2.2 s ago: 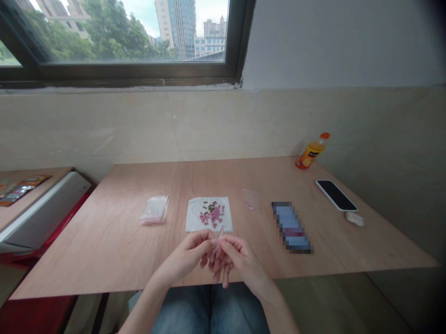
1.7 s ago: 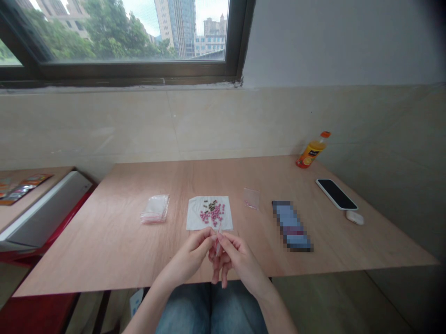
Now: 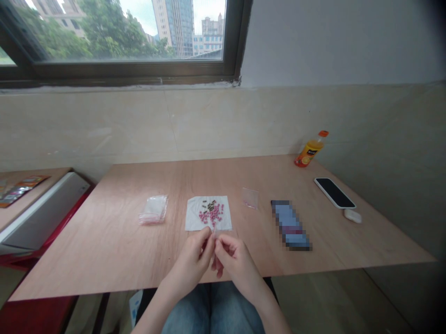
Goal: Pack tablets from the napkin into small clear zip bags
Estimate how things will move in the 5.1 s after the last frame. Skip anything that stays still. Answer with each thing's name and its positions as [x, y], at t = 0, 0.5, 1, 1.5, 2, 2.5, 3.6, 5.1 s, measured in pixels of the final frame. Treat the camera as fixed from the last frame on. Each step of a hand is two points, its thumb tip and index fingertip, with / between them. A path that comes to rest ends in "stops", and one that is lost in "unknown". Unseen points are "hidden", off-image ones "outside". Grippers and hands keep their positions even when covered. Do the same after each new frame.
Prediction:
small clear zip bag: [214, 238] [214, 233] [217, 232] [216, 232] [216, 230] [214, 229] [211, 230] [222, 206]
left hand: [217, 238]/[210, 253] [219, 229]/[217, 247] [218, 232]/[212, 249] [218, 231]/[215, 249] [219, 229]/[217, 241] [213, 230]/[209, 246] [201, 228]/[205, 229] [214, 220]/[201, 200]
right hand: [213, 240]/[214, 257] [214, 234]/[214, 250] [220, 234]/[220, 253] [219, 233]/[219, 251] [215, 236]/[214, 249] [213, 235]/[215, 252] [219, 227]/[212, 232] [219, 204]/[221, 204]

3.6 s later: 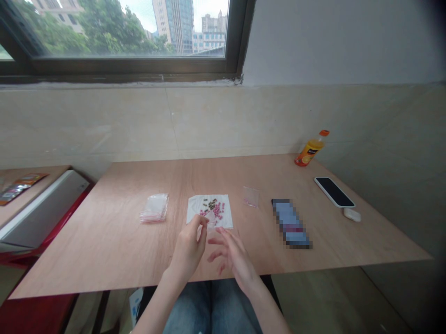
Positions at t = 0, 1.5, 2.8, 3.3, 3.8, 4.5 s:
small clear zip bag: [213, 228] [222, 204] [203, 194] [171, 200] [154, 202] hidden
left hand: [203, 226]/[207, 228] [215, 219]/[201, 199] [195, 202]/[196, 202] [165, 202]/[164, 203] [142, 194]/[142, 192] [159, 209]/[162, 198]
right hand: [221, 225]/[214, 231] [220, 203]/[222, 202] [202, 201]/[202, 203] [168, 215]/[171, 215] [158, 210]/[163, 205] [158, 218]/[160, 216]

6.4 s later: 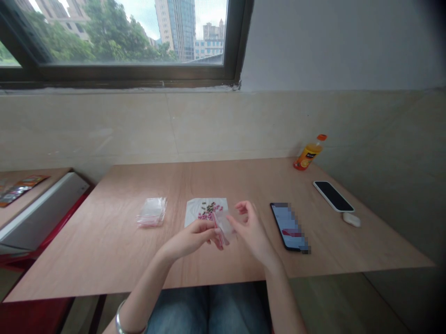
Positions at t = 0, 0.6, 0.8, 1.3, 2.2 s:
small clear zip bag: [224, 225] [219, 237] [214, 232] [216, 223] [212, 219]
left hand: [222, 231]/[228, 244] [227, 233]/[220, 247] [220, 221]/[216, 237] [217, 220]/[211, 233] [211, 225]/[218, 216]
right hand: [227, 216]/[233, 213] [215, 220]/[216, 237] [216, 218]/[214, 232] [214, 218]/[216, 227] [214, 223]/[215, 231]

